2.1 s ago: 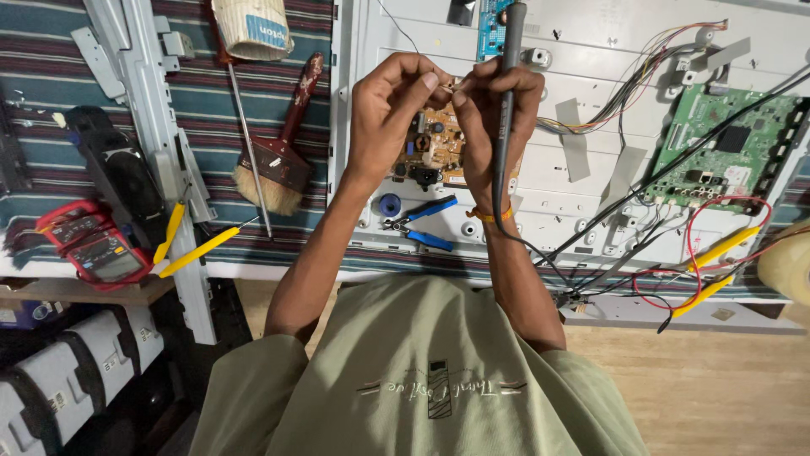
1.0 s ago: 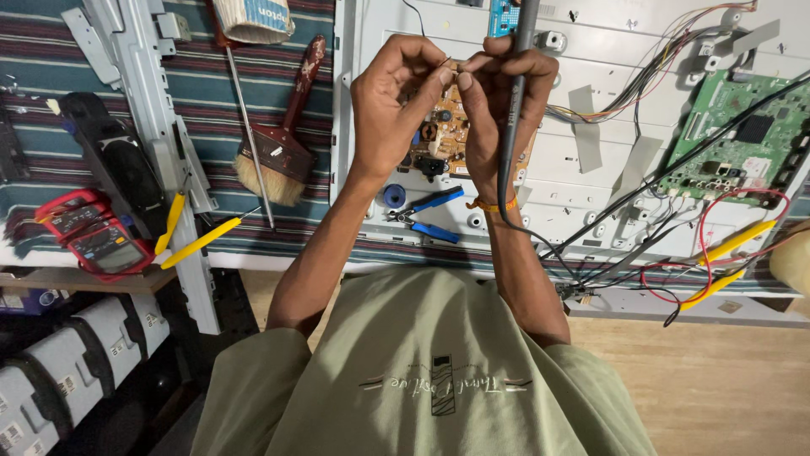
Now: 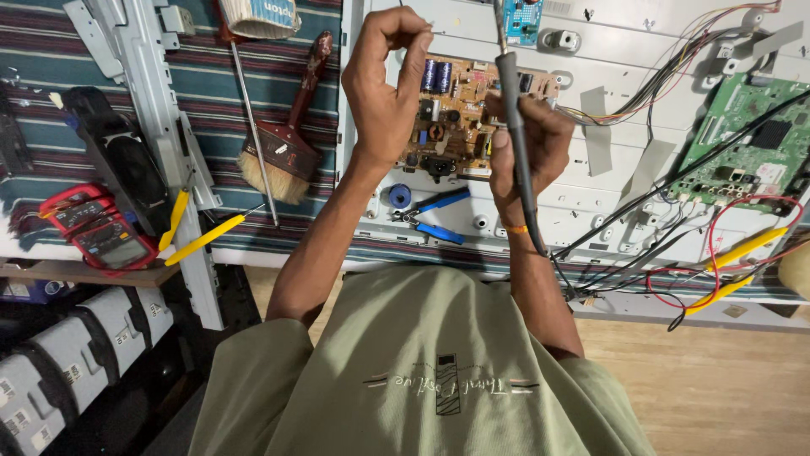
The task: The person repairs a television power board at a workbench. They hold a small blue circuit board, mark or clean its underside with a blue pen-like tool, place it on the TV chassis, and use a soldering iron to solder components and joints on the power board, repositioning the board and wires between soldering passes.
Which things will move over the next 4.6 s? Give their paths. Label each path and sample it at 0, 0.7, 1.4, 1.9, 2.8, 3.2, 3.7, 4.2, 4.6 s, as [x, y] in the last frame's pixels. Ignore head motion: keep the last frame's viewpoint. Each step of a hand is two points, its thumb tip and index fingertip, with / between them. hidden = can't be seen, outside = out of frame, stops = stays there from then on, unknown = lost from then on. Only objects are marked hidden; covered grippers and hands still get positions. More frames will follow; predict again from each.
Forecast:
grey soldering iron: [514, 111] [464, 116] [462, 117] [458, 105] [452, 109] [451, 110] [470, 99] [460, 107] [539, 60]
thin black wire: [402, 4] [427, 13] [420, 24] [417, 25] [411, 31] [410, 33] [416, 32] [423, 29] [453, 9]
left hand: [427, 36]/[418, 26] [411, 22]/[398, 18] [407, 21]/[396, 17] [404, 18]/[394, 24] [397, 20]/[387, 30] [397, 20]/[384, 32] [399, 21]/[384, 35] [410, 13]/[393, 33] [454, 30]/[442, 31]
right hand: [503, 130]/[528, 103] [463, 129]/[471, 112] [462, 128]/[467, 113] [455, 115]/[454, 99] [454, 126]/[451, 102] [452, 127]/[450, 102] [463, 120]/[470, 100] [462, 123]/[463, 102] [509, 81]/[512, 69]

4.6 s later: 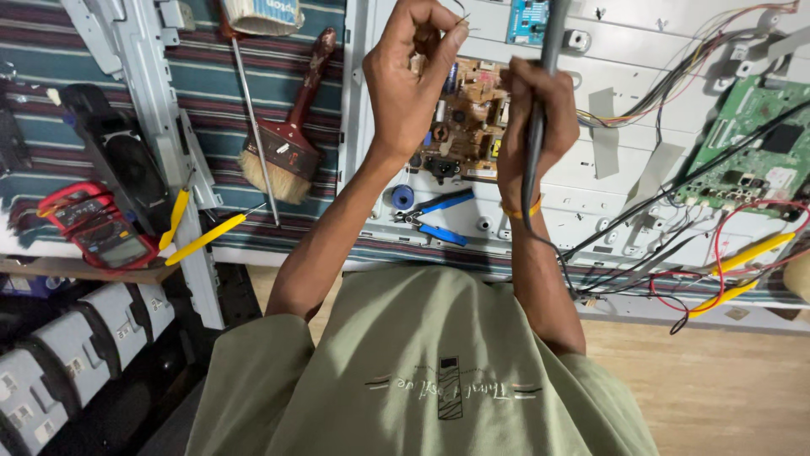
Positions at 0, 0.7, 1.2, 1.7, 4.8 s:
grey soldering iron: [548, 61] [695, 83] [675, 86] [626, 95] [579, 149]
thin black wire: [461, 8] [451, 7] [451, 12] [488, 30] hidden
left hand: [461, 28]/[449, 30] [443, 29]/[432, 27] [445, 22]/[435, 26] [491, 39]/[488, 21] unknown
right hand: [517, 81]/[520, 70] [680, 59]/[692, 56] [665, 89]/[663, 81] [612, 97]/[616, 74] [592, 162]/[587, 137]

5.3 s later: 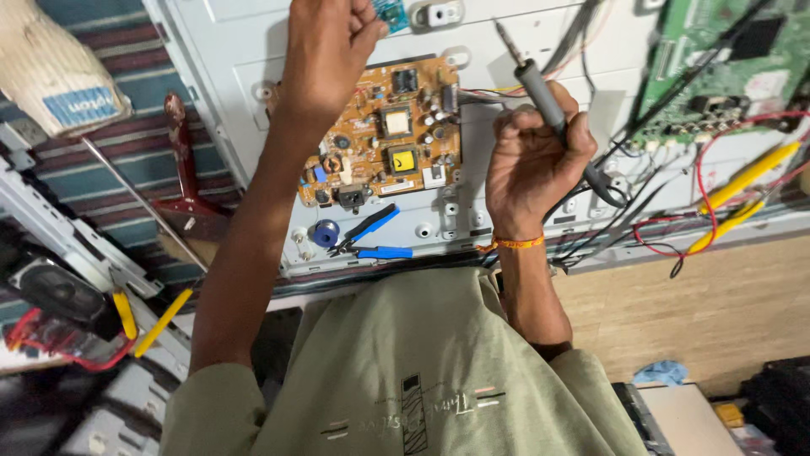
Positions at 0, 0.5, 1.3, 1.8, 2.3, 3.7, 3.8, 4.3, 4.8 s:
grey soldering iron: [551, 111] outside outside outside outside [507, 145] [486, 128] [465, 109] [462, 111]
left hand: [386, 23]/[364, 20] outside outside outside outside outside outside [390, 22]/outside [391, 29]/[366, 27]
right hand: [595, 120]/[556, 88] outside outside unknown

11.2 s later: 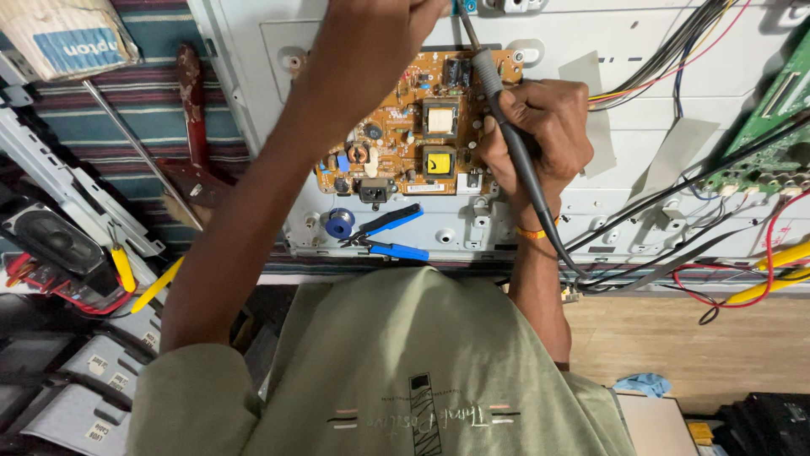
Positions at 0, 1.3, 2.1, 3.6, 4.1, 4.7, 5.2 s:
grey soldering iron: [504, 119] [516, 118] [531, 118] [534, 119] [539, 123] [595, 114] [609, 141]
left hand: [436, 14]/[426, 10] [438, 15]/[430, 14] [434, 15]/[431, 10] outside outside [395, 16]/outside outside
right hand: [492, 110]/[508, 109] [503, 113]/[522, 104] [522, 122]/[538, 109] [525, 124]/[541, 112] [532, 126]/[550, 113] [590, 163]/[600, 116] [603, 185]/[606, 135]

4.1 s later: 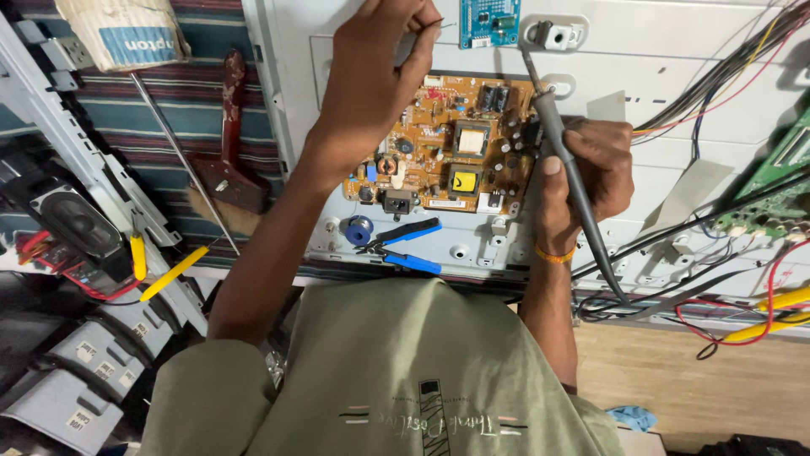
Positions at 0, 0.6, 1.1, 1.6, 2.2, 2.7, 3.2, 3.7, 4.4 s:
grey soldering iron: [562, 152] [618, 149] [629, 176] [627, 201] [594, 180] [557, 38] [523, 9] [557, 6] [687, 281]
thin black wire: [447, 24] outside outside outside outside outside outside outside [396, 34]
left hand: [437, 26]/[428, 16] [435, 40]/[442, 1] [475, 23]/outside [447, 0]/outside [406, 66]/[406, 51] [455, 30]/outside [406, 10]/outside outside [334, 178]/[313, 145]
right hand: [554, 154]/[573, 144] [611, 195]/[621, 151] [621, 216]/[626, 169] [620, 251]/[632, 195] [555, 220]/[560, 172] [472, 77]/[515, 57] [454, 34]/[486, 32] [508, 21]/[519, 23] [651, 255]/[665, 259]

